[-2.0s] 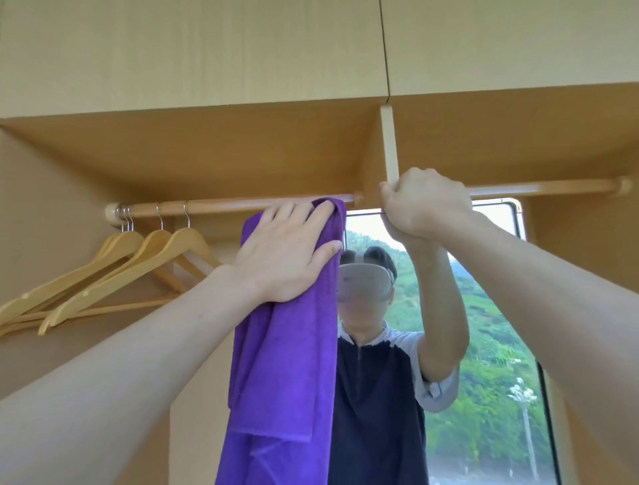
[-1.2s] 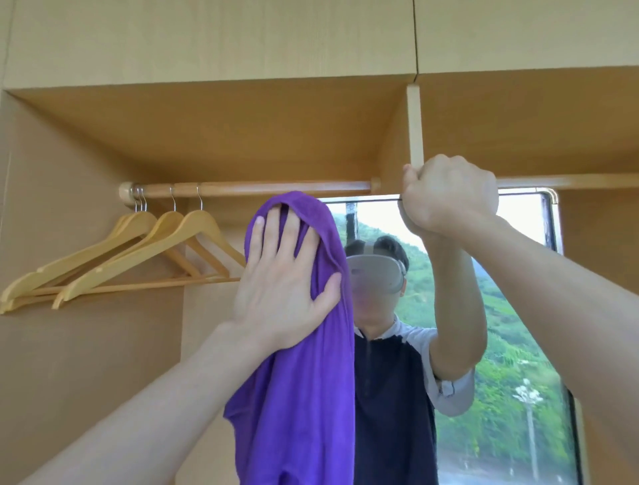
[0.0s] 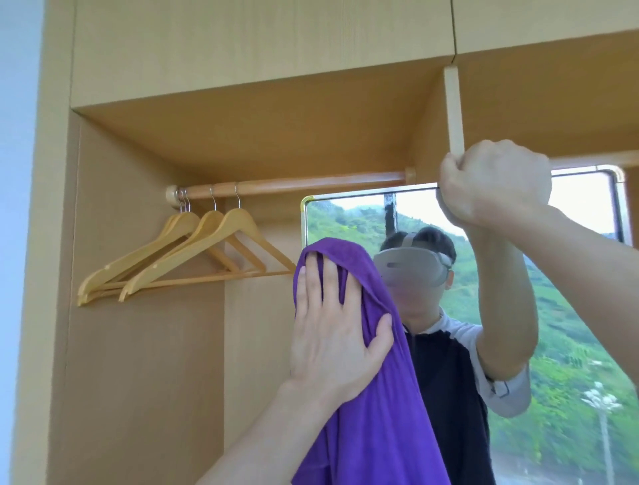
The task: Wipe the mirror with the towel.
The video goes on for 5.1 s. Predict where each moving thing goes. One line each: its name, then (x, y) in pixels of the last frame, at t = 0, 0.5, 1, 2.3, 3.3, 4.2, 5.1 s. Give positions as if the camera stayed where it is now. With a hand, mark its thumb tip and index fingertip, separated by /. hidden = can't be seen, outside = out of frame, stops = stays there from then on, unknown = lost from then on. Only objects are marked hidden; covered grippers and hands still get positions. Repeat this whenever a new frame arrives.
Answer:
purple towel: (369, 395) (373, 380) (378, 360) (358, 468) outside outside outside
left hand: (382, 312)/(351, 273) (412, 290)/(383, 248) (404, 257)/(378, 224) (375, 367)/(346, 328) (413, 467)/(377, 406) outside/(374, 471) outside/(415, 475)
right hand: (458, 148)/(476, 180) (458, 147)/(474, 179) (458, 146)/(471, 178) (419, 250)/(434, 195) (424, 316)/(424, 255) (441, 318)/(430, 260) (472, 420)/(471, 360)

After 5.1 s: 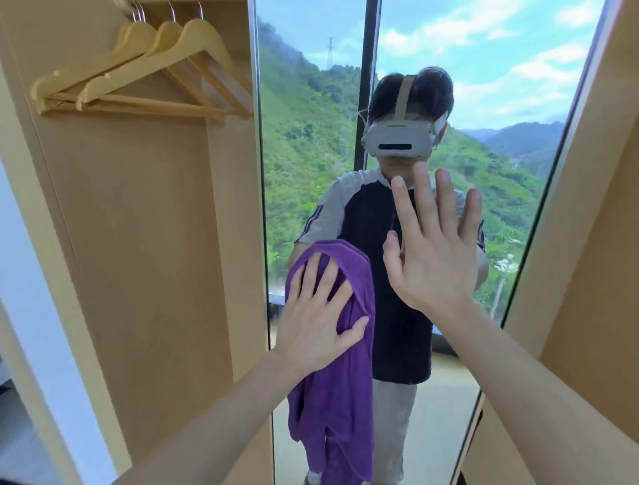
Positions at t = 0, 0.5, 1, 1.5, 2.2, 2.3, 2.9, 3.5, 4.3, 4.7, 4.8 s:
purple towel: (332, 375) (318, 399) (311, 374) (329, 436) (316, 434) (317, 454) (330, 441) outside (313, 354) (340, 234) (326, 198)
left hand: (362, 313)/(349, 271) (332, 344)/(317, 310) (336, 308)/(319, 267) (334, 382)/(317, 351) (324, 366)/(302, 333) (320, 390)/(301, 358) (354, 458)/(354, 421) (390, 483)/(398, 441) (319, 284)/(322, 235) (338, 133)/(334, 81) (335, 76)/(329, 14)
right hand: (399, 229)/(409, 178) (402, 228)/(410, 177) (403, 229)/(411, 178) (410, 315)/(404, 273) (410, 316)/(406, 273) (410, 316)/(406, 273) (412, 320)/(404, 276) (410, 321)/(404, 277) (413, 271)/(407, 232) (417, 70)/outside (412, 19)/outside

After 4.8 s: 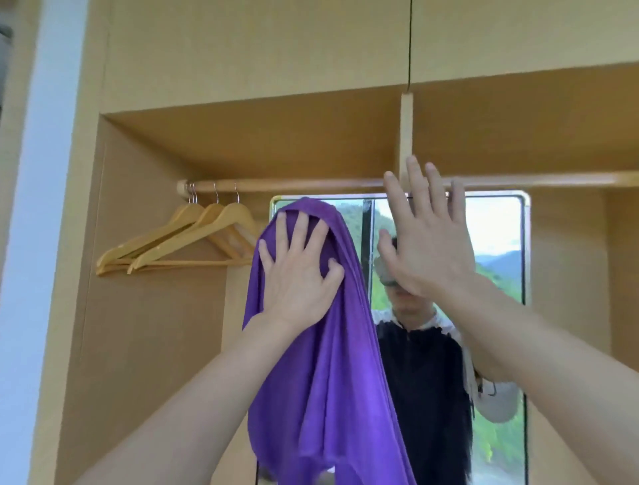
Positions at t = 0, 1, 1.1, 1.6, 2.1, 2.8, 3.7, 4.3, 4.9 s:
purple towel: (321, 360) (322, 300) (317, 300) (305, 317) (294, 312) (295, 403) outside outside outside
left hand: (330, 260)/(326, 221) (351, 194)/(338, 202) (373, 195)/(360, 202) (302, 211)/(300, 196) (312, 201)/(301, 197) (288, 314)/(282, 294) outside outside outside
right hand: (385, 228)/(396, 174) (390, 211)/(408, 185) (393, 213)/(408, 186) (396, 215)/(412, 189) (351, 231)/(362, 188) (339, 232)/(349, 192) (318, 411)/(311, 359) outside/(298, 444) outside/(284, 484)

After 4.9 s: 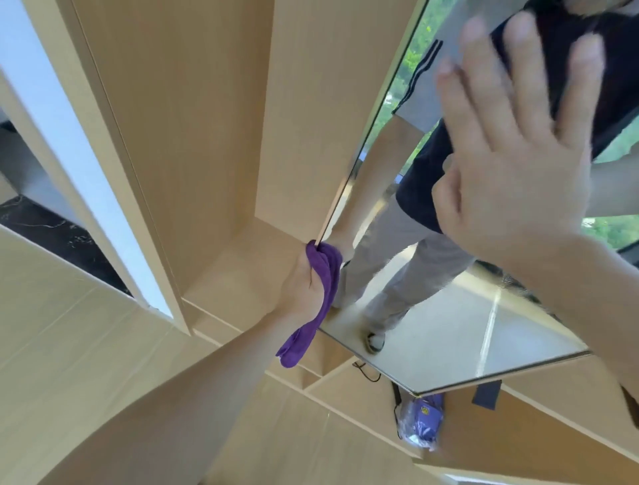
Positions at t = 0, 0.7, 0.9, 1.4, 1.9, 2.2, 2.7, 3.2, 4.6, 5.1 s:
purple towel: (319, 305) (301, 308) (297, 312) (311, 340) (342, 353) (357, 378) (353, 417) (355, 385) hidden (414, 390)
left hand: (313, 256)/(322, 255) (296, 301)/(301, 294) (293, 305)/(298, 297) (297, 306)/(300, 303) (343, 348)/(351, 347) (361, 387)/(365, 383) (359, 436)/(366, 424) (329, 297)/(326, 255) (283, 305)/(280, 304) unknown
right hand: (457, 157)/(454, 60) (353, 339)/(329, 306) (342, 365)/(324, 334) (320, 377)/(313, 367) (342, 387)/(333, 381) (360, 392)/(351, 394) (332, 416)/(326, 413) (367, 380)/(366, 372) unknown

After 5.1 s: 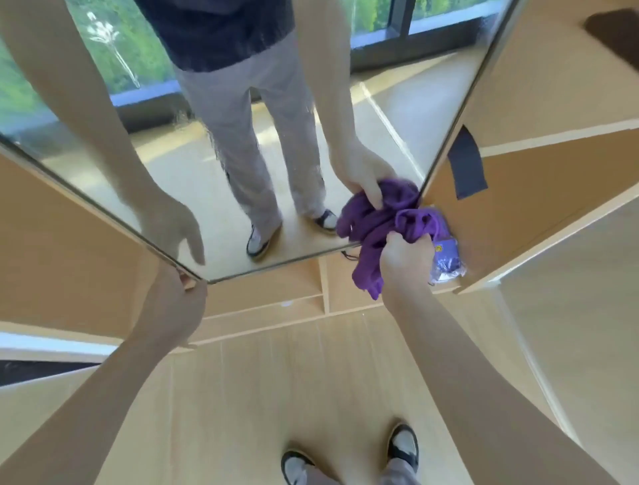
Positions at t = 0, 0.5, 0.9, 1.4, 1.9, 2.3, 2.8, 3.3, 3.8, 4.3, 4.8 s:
purple towel: (394, 240) (422, 206) (402, 236) (415, 211) outside hidden hidden hidden hidden hidden hidden
right hand: (397, 236)/(399, 226) (449, 170)/(462, 162) (394, 234)/(402, 231) (414, 215)/(416, 228) outside/(590, 34) unknown

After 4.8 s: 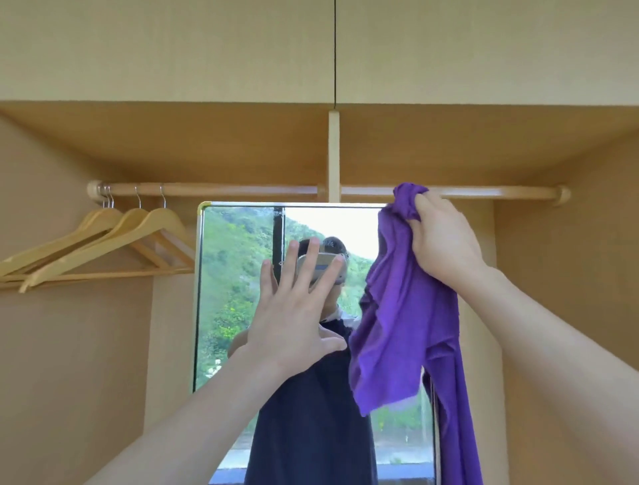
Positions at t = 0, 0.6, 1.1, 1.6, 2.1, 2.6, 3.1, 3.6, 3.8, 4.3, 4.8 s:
purple towel: (409, 320) (388, 372) (321, 391) (373, 343) (286, 381) (394, 416) (367, 387) (384, 394) (404, 425) (391, 406) (401, 459)
left hand: (351, 335)/(339, 249) (337, 326)/(334, 249) (281, 311)/(276, 265) (251, 237)/(253, 199) (257, 251)/(259, 191) (279, 261)/(265, 195) (343, 328)/(337, 237) (343, 328)/(347, 242) (344, 328)/(346, 241) (344, 355)/(352, 267) (333, 402)/(346, 305)
right hand: (415, 221)/(417, 224) (358, 312)/(370, 272) (314, 330)/(312, 278) (335, 279)/(332, 238) (302, 332)/(286, 286) (382, 355)/(393, 320) (360, 337)/(370, 289) (373, 362)/(387, 320) (392, 389)/(401, 344) (381, 331)/(399, 290) (378, 383)/(392, 342)

